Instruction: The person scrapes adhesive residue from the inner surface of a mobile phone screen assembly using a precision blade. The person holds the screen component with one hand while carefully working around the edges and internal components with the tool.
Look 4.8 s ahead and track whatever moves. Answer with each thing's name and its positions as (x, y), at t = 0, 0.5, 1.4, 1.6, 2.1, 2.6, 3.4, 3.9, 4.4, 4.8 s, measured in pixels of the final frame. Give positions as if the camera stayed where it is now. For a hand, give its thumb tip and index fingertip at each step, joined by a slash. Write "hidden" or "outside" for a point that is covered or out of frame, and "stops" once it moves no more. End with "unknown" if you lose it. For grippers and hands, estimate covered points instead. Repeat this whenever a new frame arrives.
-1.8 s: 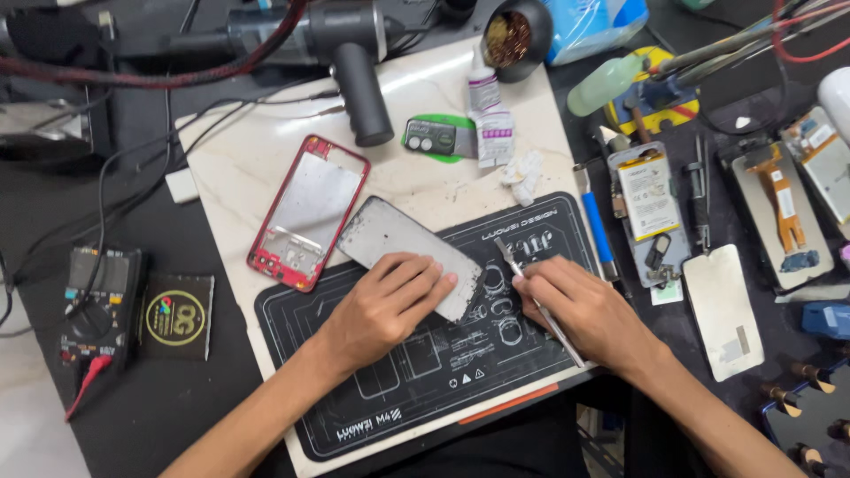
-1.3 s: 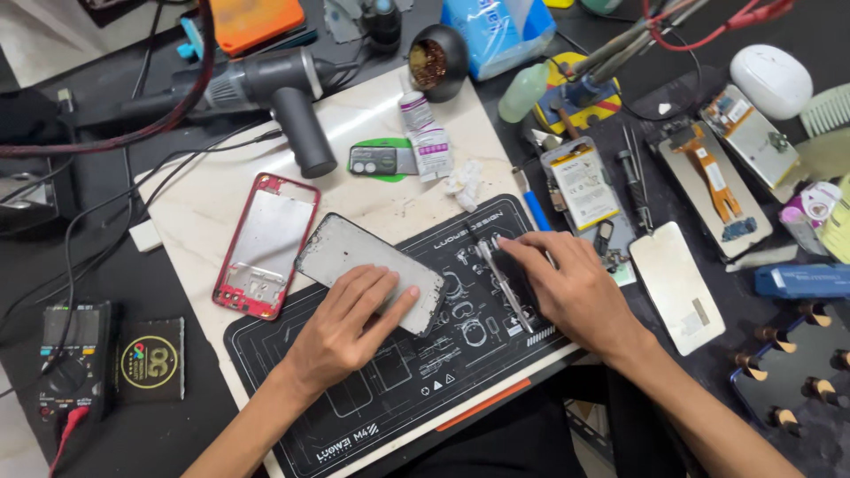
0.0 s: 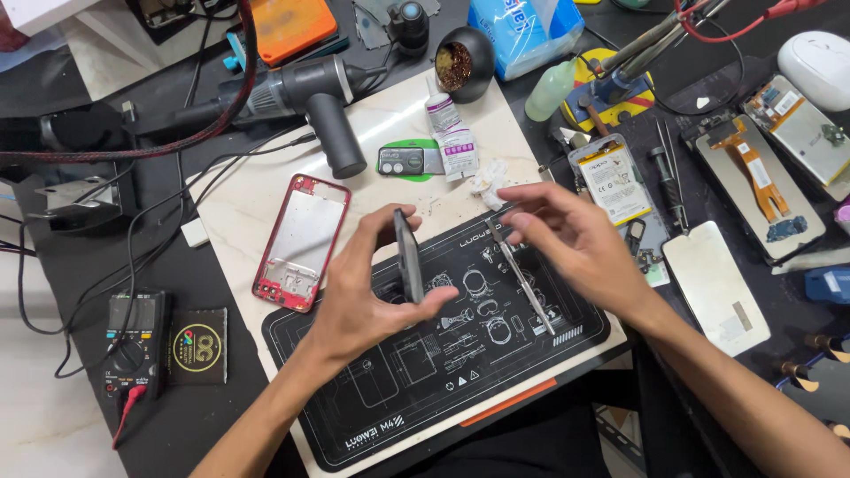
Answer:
grey phone screen assembly: (409, 256) (412, 262) (478, 254) (478, 230) (402, 256) (422, 308) (407, 304) (402, 306) (392, 295) (381, 241)
phone chassis with yellow-edged battery: (618, 197) (618, 197) (618, 197) (618, 197) (618, 197) (618, 197) (625, 177) (618, 154) (709, 194) (711, 198)
left hand: (460, 307)/(411, 204) (456, 284)/(413, 211) (483, 295)/(480, 219) (516, 269)/(503, 195) (458, 272)/(437, 207) (465, 320)/(434, 253) (451, 313)/(424, 254) (449, 315)/(429, 267) (442, 309)/(419, 244) (426, 267)/(414, 210)
right hand: (516, 225)/(498, 196) (602, 202)/(590, 181) (606, 280)/(604, 261) (603, 284)/(624, 284) (551, 319)/(547, 282) (530, 325)/(529, 287) (603, 228)/(648, 163) (605, 213)/(635, 154) (685, 247)/(721, 203) (663, 235)/(695, 191)

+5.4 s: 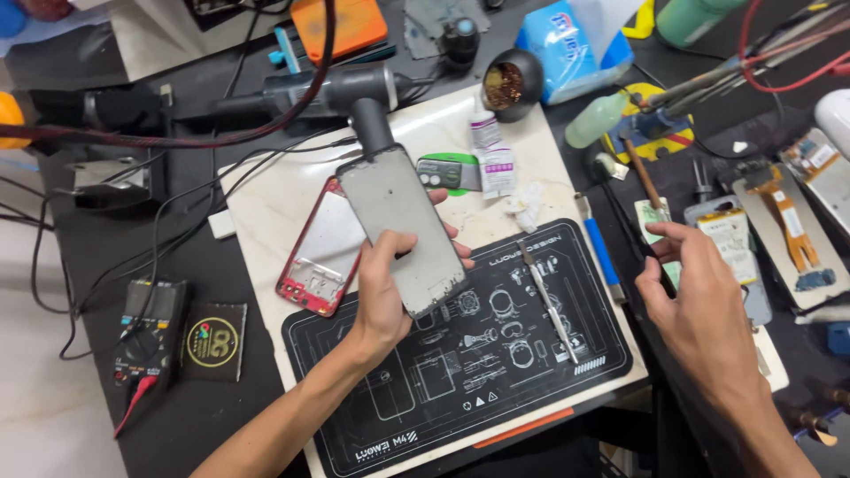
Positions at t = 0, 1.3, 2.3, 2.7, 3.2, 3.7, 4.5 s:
grey phone screen assembly: (401, 230) (369, 219) (357, 207) (346, 211) (369, 223) (352, 211) (450, 257)
black cleaning brush: (635, 232) (500, 196) (489, 264) (475, 253) hidden hidden (479, 284)
left hand: (408, 234)/(444, 196) (318, 200)/(401, 191) (314, 200)/(398, 183) (292, 200)/(383, 180) (310, 205)/(403, 191) (292, 201)/(385, 180) (386, 206)/(492, 246)
right hand: (646, 262)/(655, 228) (488, 232)/(504, 224) (515, 286)/(481, 248) (501, 302)/(459, 262) (476, 295)/(441, 250) (499, 303)/(465, 259) (535, 307)/(485, 283)

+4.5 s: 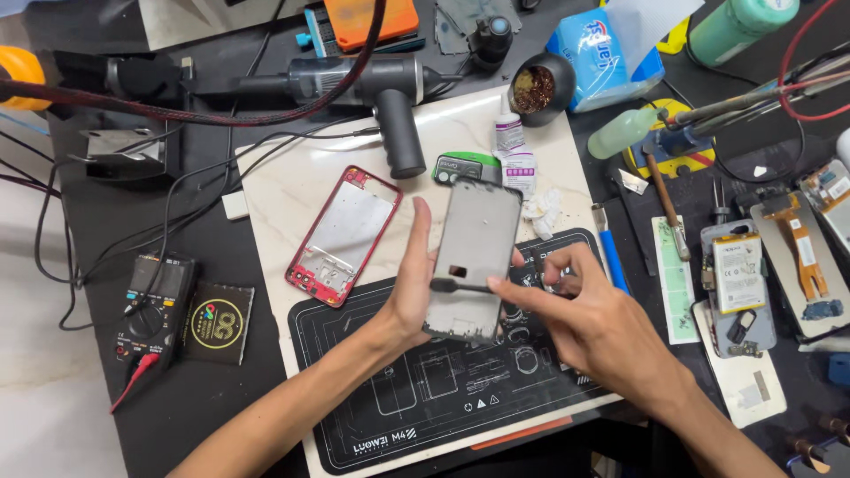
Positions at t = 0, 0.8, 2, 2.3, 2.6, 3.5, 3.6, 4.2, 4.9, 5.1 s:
grey phone screen assembly: (473, 259) (455, 255) (478, 278) (477, 285) (477, 290) (491, 309) (493, 315) (506, 334) (449, 351) (446, 358)
silver precision blade knife: (581, 322) (581, 322) (581, 322) (581, 322) (581, 322) (581, 322) (581, 322) (581, 322) (581, 322) (627, 298)
black cleaning brush: (497, 288) (523, 242) (623, 202) (618, 209) (617, 211) (634, 214) (621, 218) (609, 233) (601, 240) (601, 240)
left hand: (413, 201)/(515, 251) (402, 199)/(497, 239) (443, 215)/(527, 245) (445, 219)/(530, 267) (450, 220)/(534, 277) (464, 235)/(544, 280) (468, 240)/(550, 295) (480, 249)/(565, 331) (468, 341)/(478, 330) (469, 341)/(476, 336)
right hand: (552, 316)/(506, 288) (553, 279)/(522, 247) (635, 225)/(625, 183) (639, 227)/(623, 190) (638, 229)/(621, 193) (648, 239)/(640, 204) (637, 237)/(631, 213) (613, 245)/(615, 218) (560, 325)/(555, 311) (595, 303)/(578, 298)

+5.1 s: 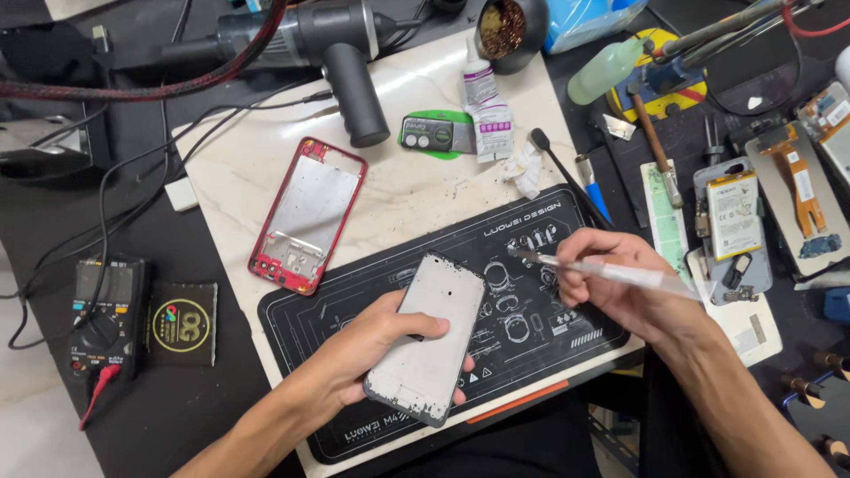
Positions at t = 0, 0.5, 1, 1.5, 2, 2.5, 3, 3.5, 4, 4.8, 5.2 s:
grey phone screen assembly: (425, 340) (421, 329) (412, 327) stops
silver precision blade knife: (608, 272) (541, 316) (529, 318) (536, 317) (534, 320) (529, 323) (539, 333) (534, 329) (532, 330) (533, 315) (522, 330)
left hand: (446, 321)/(456, 312) (435, 308)/(441, 293) (428, 305)/(425, 284) (427, 307)/(416, 277) (427, 307)/(408, 273) (427, 310)/(422, 283) (428, 309)/(418, 279) (428, 310)/(413, 280) (425, 312)/(416, 279) (422, 310)/(426, 292) (423, 310)/(424, 291)
right hand: (577, 267)/(559, 262) (511, 316)/(505, 298) (501, 324)/(509, 308) (501, 324)/(506, 305) (501, 322)/(507, 308) (500, 324)/(507, 311) (502, 323)/(508, 308) (501, 331)/(503, 310) (501, 330)/(500, 309) (511, 303)/(517, 289) (503, 326)/(506, 314)

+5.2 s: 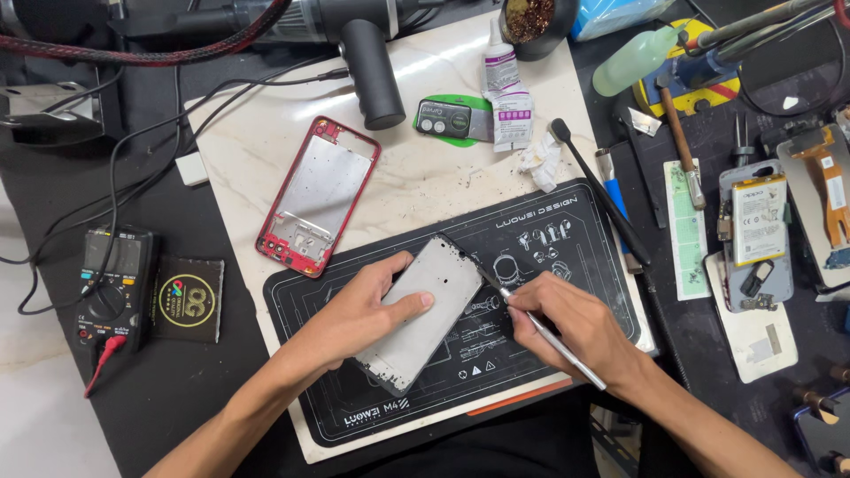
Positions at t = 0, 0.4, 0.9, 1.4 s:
grey phone screen assembly: (420, 315) (418, 316) (435, 321) (469, 306)
silver precision blade knife: (539, 324) (531, 322) (541, 283) (558, 260)
left hand: (434, 298)/(436, 279) (434, 298)/(434, 277) (440, 309)/(431, 277) (489, 289)/(465, 247)
right hand: (515, 319)/(518, 307) (507, 318)/(510, 302) (498, 292)/(502, 260) (525, 249)/(540, 236)

